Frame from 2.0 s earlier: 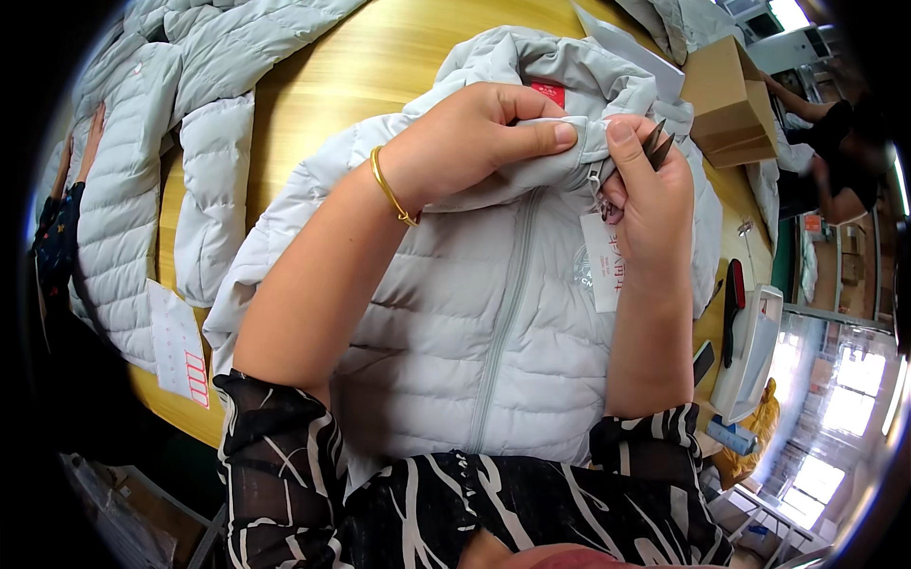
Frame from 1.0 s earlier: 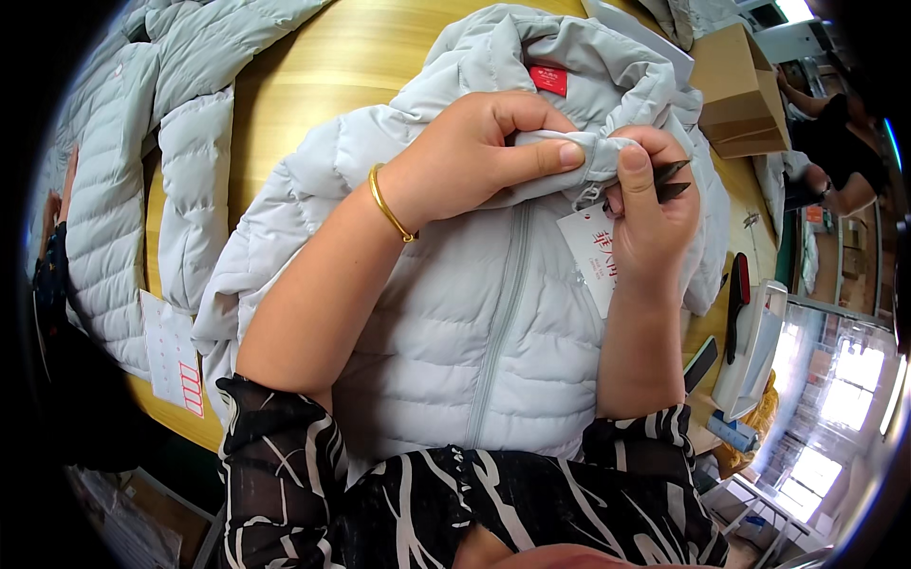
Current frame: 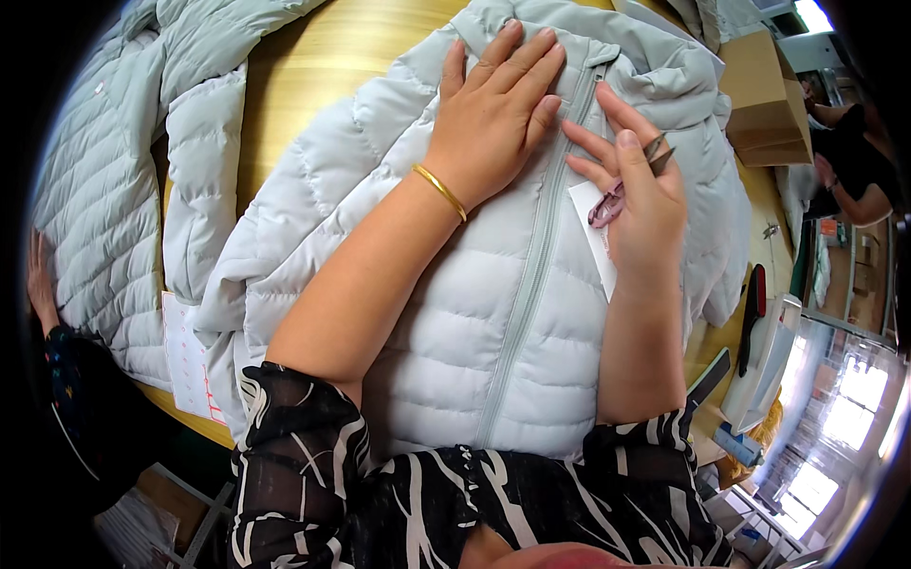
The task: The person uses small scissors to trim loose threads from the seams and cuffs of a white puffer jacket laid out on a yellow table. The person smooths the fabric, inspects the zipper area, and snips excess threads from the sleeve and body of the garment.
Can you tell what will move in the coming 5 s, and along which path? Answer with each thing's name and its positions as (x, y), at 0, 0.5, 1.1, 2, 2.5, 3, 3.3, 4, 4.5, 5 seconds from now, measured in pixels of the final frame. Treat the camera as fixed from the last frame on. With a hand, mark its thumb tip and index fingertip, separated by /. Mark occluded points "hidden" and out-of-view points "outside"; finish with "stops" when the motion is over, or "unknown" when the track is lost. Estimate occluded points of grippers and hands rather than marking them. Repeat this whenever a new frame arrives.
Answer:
pink-handled thread snips: (631, 181) (611, 182) (613, 198) (629, 162) (667, 167) (599, 144) (597, 140) (596, 161) (564, 177) (557, 193)
white puffer jacket with hang tag: (524, 270) (518, 242) stops
left hand: (551, 100)/(565, 53) (530, 97)/(524, 36) (522, 139)/(542, 63) (520, 138)/(541, 56) unknown
right hand: (632, 128)/(603, 96) (621, 130)/(593, 95) (636, 141)/(586, 111) (636, 164)/(649, 129) (663, 181)/(648, 103) (592, 140)/(605, 117) (580, 140)/(588, 116) (571, 161)/(585, 138) (548, 183)/(562, 153) (546, 196)/(551, 174)

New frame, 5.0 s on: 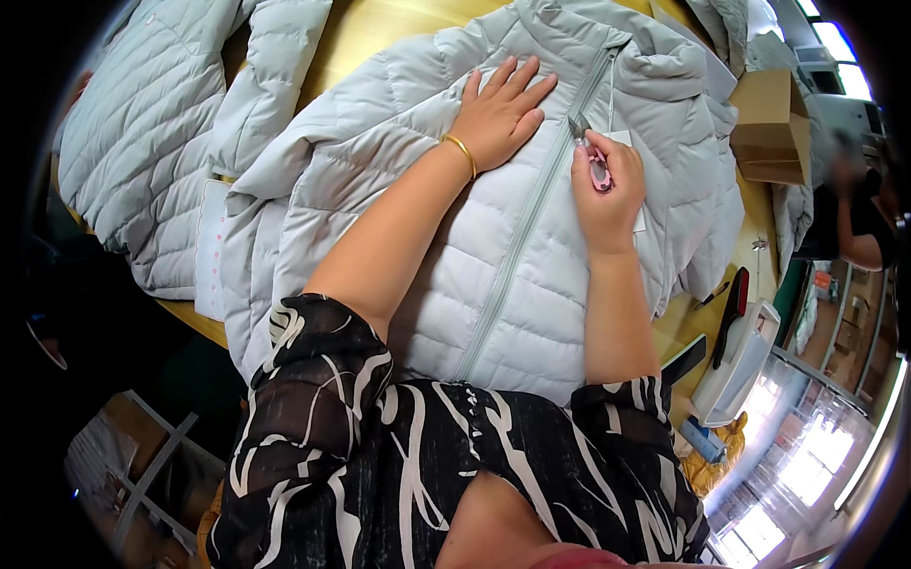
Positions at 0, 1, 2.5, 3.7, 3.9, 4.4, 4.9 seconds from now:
pink-handled thread snips: (591, 155) (550, 260) (625, 109) (596, 133) (599, 126) stops
right hand: (581, 156)/(590, 140) (543, 266)/(545, 246) (605, 111)/(618, 88) (583, 139)/(595, 115) (583, 134)/(597, 110) stops

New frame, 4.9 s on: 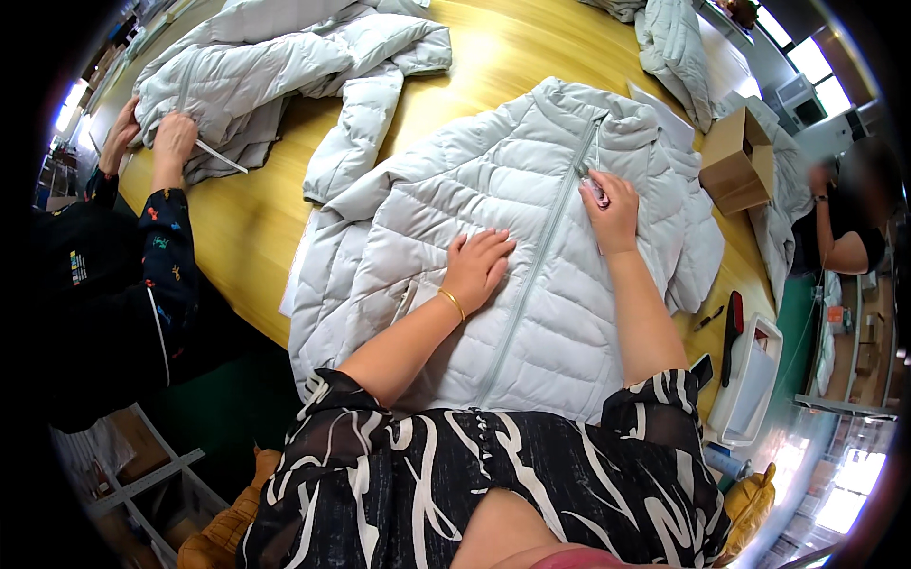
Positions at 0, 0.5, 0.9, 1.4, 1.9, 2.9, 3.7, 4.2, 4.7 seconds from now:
pink-handled thread snips: (592, 185) (595, 189) (613, 218) (565, 225) (534, 464) hidden (757, 514) hidden hidden
left hand: (507, 263)/(513, 240) (553, 188)/(545, 158) (520, 293)/(517, 249) (466, 412)/(496, 377) (467, 426)/(493, 379) (538, 483)/(539, 478) (741, 493)/(740, 491) (792, 415)/(790, 414) (817, 349)/(816, 348)
right hand: (582, 191)/(592, 174) (584, 194)/(592, 177) (605, 225)/(611, 211) (552, 244)/(549, 226) (524, 474)/(524, 461) (618, 550)/(624, 547) (758, 508)/(755, 507) (795, 437)/(793, 441) (822, 362)/(820, 360)

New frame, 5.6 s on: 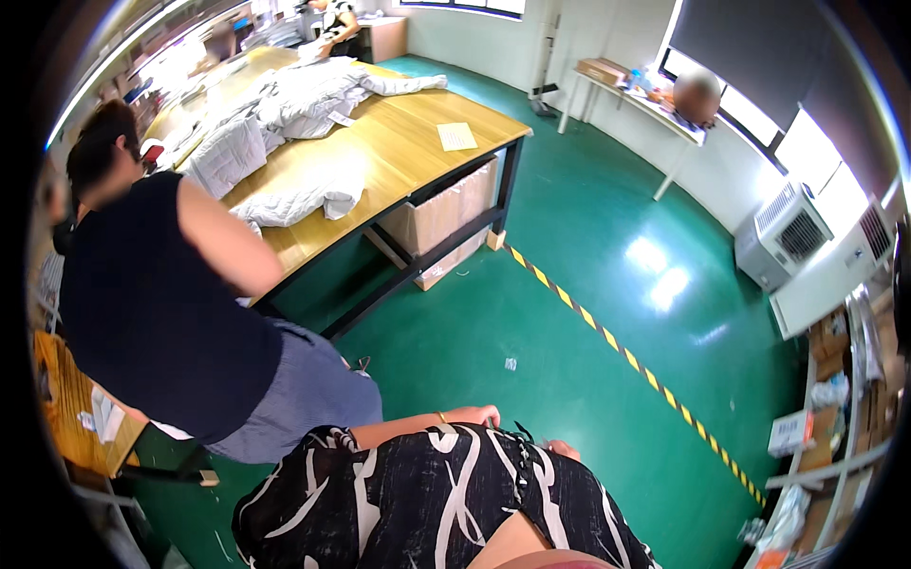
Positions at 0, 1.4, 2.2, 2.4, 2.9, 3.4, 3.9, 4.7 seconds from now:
white puffer jacket with chest logo: (313, 94) (313, 94) (327, 93) (320, 102) (326, 107) (328, 121) (356, 132) (343, 94)
left hand: (493, 438)/(496, 424) (572, 140)/(570, 142) (448, 100)/(439, 90) (436, 105)/(430, 104) (443, 101)/(435, 103) (380, 80)/(371, 86) (421, 85)/(412, 95) (369, 58)/(362, 63)
right hand: (538, 452)/(547, 450) (602, 123)/(601, 126) (488, 66)/(488, 68) (457, 61)/(458, 63) (371, 60)/(368, 64) (376, 71)/(372, 70) (321, 80)/(317, 81) (343, 26)/(339, 21)

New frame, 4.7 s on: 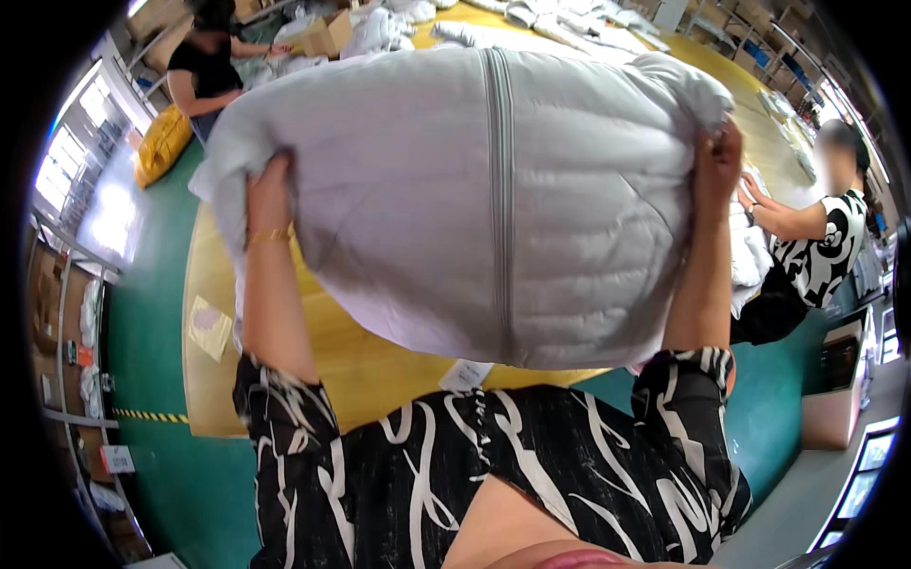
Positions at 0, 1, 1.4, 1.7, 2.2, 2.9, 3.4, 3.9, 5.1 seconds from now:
pink-handled thread snips: hidden (599, 257) (599, 203) (545, 177) (563, 202) (553, 153) (557, 161) (568, 170) (552, 165)
white puffer jacket with chest logo: (491, 206) (502, 276) (502, 276) (502, 276) (502, 276) (502, 276) (502, 276) (502, 276) (485, 264)
left hand: (278, 159)/(279, 149) (411, 279)/(397, 249) (428, 219)/(409, 193) (465, 195)/(454, 163) (444, 213)/(424, 186) (451, 162)/(434, 139) (451, 166)/(431, 142) unknown
right hand: (696, 131)/(711, 115) (600, 238)/(591, 222) (592, 184)/(590, 170) (539, 160)/(534, 152) (562, 188)/(556, 175) (545, 136)/(545, 132) (553, 144)/(551, 138) (567, 154)/(565, 146) (549, 152)/(543, 144)

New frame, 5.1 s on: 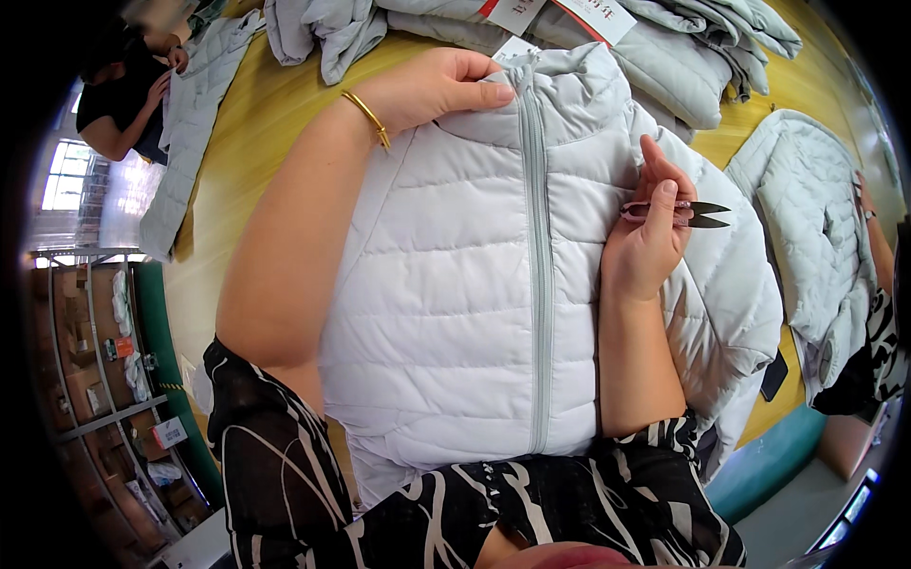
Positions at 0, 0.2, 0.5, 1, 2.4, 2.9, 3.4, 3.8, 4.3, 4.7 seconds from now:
pink-handled thread snips: (675, 213) (678, 216) (679, 216) (679, 216) (647, 244) (689, 248) (664, 345) (608, 402) (579, 453) (584, 458)
white puffer jacket with chest logo: (534, 282) (537, 281) (538, 276) (538, 274) (543, 298) stops
left hand: (514, 95)/(512, 100) (520, 85)/(530, 88) (520, 75)/(535, 77) (524, 73)/(536, 75) (500, 238)/(476, 184) unknown

